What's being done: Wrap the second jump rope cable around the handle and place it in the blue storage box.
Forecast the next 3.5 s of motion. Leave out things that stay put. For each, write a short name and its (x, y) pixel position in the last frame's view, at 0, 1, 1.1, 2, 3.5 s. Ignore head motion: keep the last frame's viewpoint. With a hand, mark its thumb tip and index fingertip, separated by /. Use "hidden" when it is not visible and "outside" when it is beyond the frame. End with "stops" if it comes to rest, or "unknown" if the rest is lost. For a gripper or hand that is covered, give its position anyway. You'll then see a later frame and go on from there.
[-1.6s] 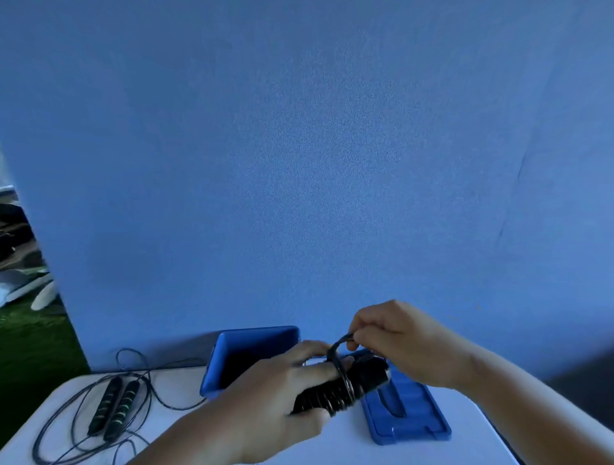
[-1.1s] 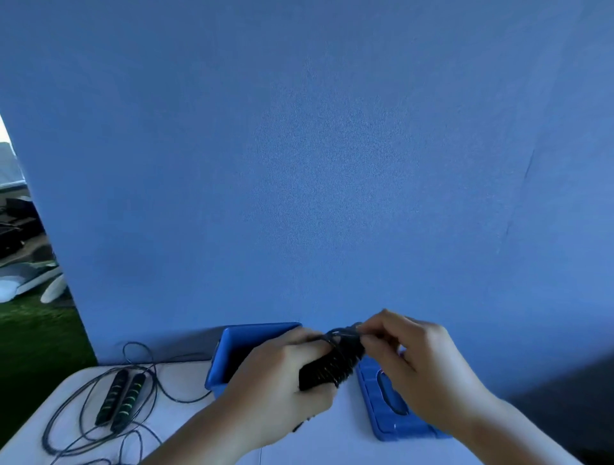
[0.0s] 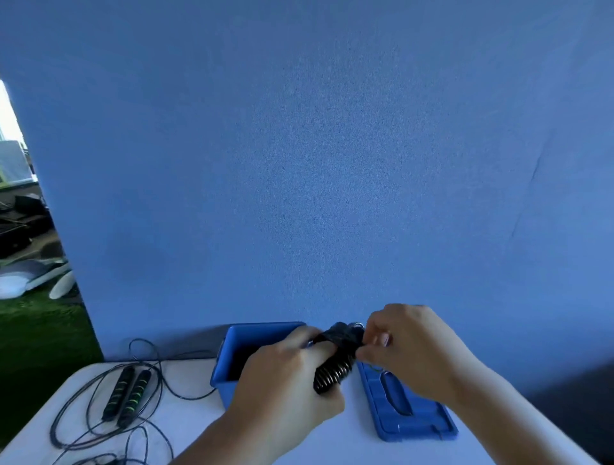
black coiled jump rope: (334, 359) (337, 371) (338, 371) (341, 354) (340, 380)
left hand: (333, 384)/(340, 361) (334, 387)/(341, 372) (332, 390)/(342, 371) (339, 374)/(343, 334) (334, 348)/(345, 350)
right hand: (358, 350)/(370, 348) (346, 341)/(356, 349) (348, 352)/(357, 358) (357, 327)/(353, 347) (353, 336)/(355, 353)

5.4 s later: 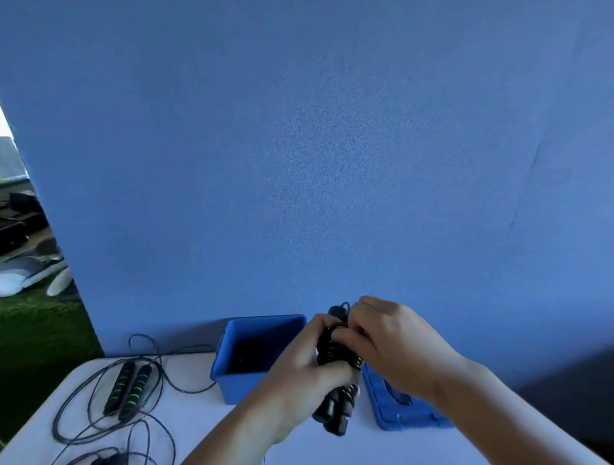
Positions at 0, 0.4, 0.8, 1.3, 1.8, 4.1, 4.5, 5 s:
black coiled jump rope: (339, 369) (344, 371) (333, 370) (326, 361) (333, 364) (328, 373) (327, 359) (332, 355)
left hand: (358, 370)/(361, 332) (363, 368)/(360, 342) (343, 367)/(340, 348) (332, 354)/(336, 340) (342, 353)/(343, 339) (345, 369)/(335, 318) (339, 366)/(332, 324) (332, 358)/(335, 318)
right hand: (335, 327)/(363, 339) (342, 322)/(376, 349) (374, 337)/(356, 338) (352, 347)/(355, 328) (362, 334)/(356, 338) (352, 342)/(358, 345) (356, 333)/(358, 358) (358, 338)/(361, 347)

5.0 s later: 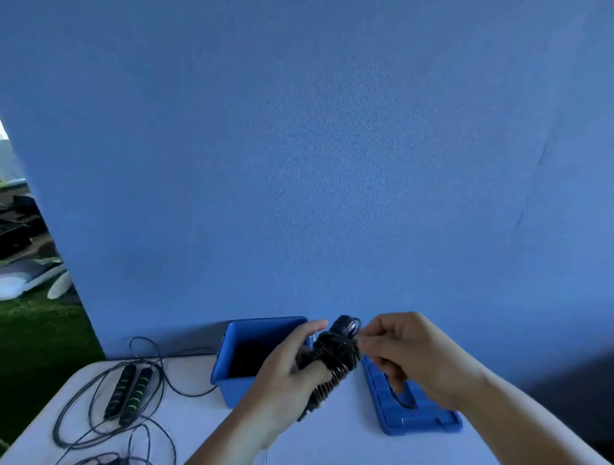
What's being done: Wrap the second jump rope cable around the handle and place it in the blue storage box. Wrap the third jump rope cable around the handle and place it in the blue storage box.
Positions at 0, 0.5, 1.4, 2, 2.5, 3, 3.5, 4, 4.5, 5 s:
black coiled jump rope: (332, 362) (335, 365) (360, 357) (347, 373) (273, 363) (260, 350) (273, 348) (270, 362) stops
left hand: (332, 365)/(335, 323) (324, 371)/(340, 328) (360, 358)/(362, 330) (353, 375)/(346, 347) (275, 367)/(269, 340) (258, 351)/(255, 334) (223, 360)/(222, 347) (219, 368)/(206, 354) (219, 368)/(210, 356) (219, 368)/(212, 357)
right hand: (359, 345)/(362, 355) (367, 356)/(367, 356) (369, 356)/(365, 357) (357, 362)/(348, 370) (281, 358)/(274, 370) (263, 352)/(255, 358) (275, 341)/(272, 346) (272, 355)/(276, 360) (269, 366)/(275, 365) (276, 365)/(279, 367)

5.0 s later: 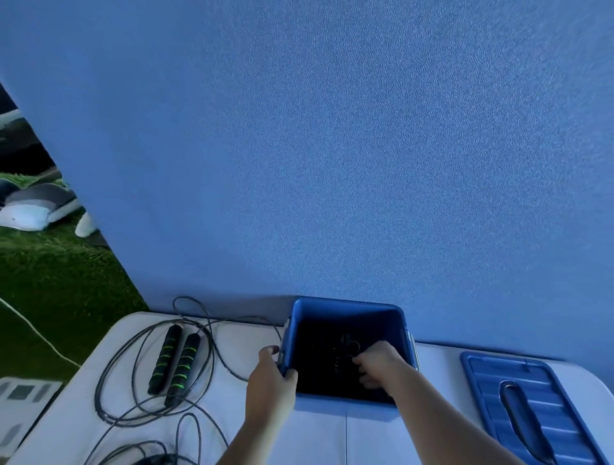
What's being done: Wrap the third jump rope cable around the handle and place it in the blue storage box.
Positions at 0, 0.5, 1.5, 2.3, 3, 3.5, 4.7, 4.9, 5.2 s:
jump rope with green-striped black handles: (155, 460) (155, 460) outside outside outside outside outside outside outside
left hand: (287, 370)/(276, 349) (267, 381)/(250, 357) outside outside outside outside outside unknown
right hand: (356, 367)/(360, 370) (327, 363)/(343, 369) outside outside outside outside outside outside unknown

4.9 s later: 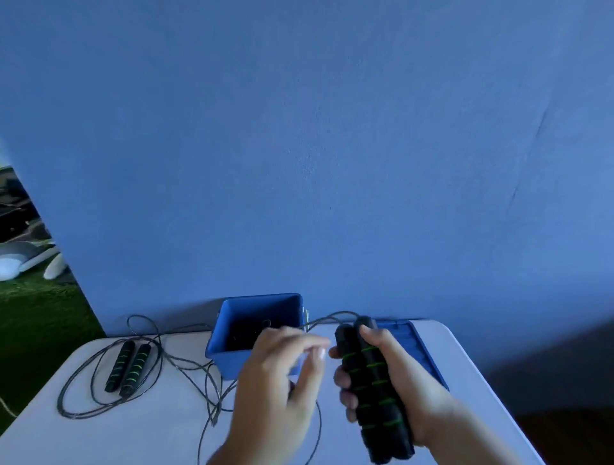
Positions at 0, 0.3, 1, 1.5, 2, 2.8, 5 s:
jump rope with green-striped black handles: (372, 390) (397, 351) (387, 255) (402, 268) (395, 258) (377, 275) (352, 280)
left hand: (320, 348)/(331, 345) (335, 238)/(348, 296) (330, 269)/(321, 303) (325, 271)/(345, 274) (336, 291)/(344, 317) (358, 311)/(359, 352) (339, 316)/(327, 335)
right hand: (353, 329)/(329, 357) (348, 345)/(370, 351) (389, 277)/(384, 241) (385, 252)/(378, 255) (418, 217)/(387, 216) (403, 230)/(380, 233) (372, 240)/(352, 246)

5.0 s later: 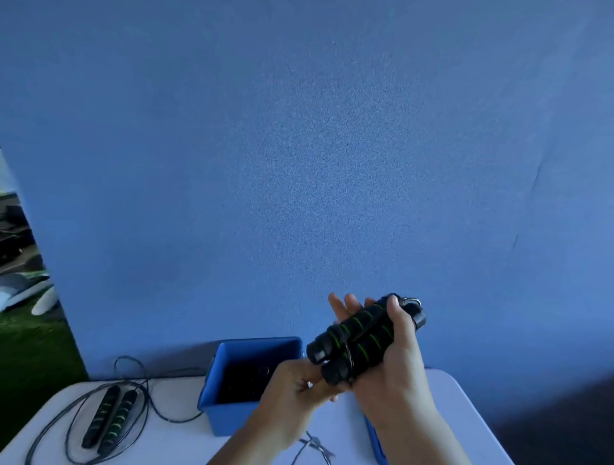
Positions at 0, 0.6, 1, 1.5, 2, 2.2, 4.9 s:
jump rope with green-striped black handles: (365, 338) (355, 370) (359, 373) (351, 347) (338, 346) (333, 344) (344, 356)
left hand: (351, 380)/(337, 400) (324, 360)/(305, 365) (326, 352)/(309, 372) (331, 381)/(332, 381) (335, 401)/(337, 422) (331, 391)/(330, 412) (355, 408)/(303, 342)
right hand: (384, 297)/(364, 302) (348, 329)/(339, 337) (351, 333)/(347, 341) (354, 313)/(341, 323) (344, 316)/(330, 314) (345, 320)/(329, 314) (358, 337)/(337, 327)

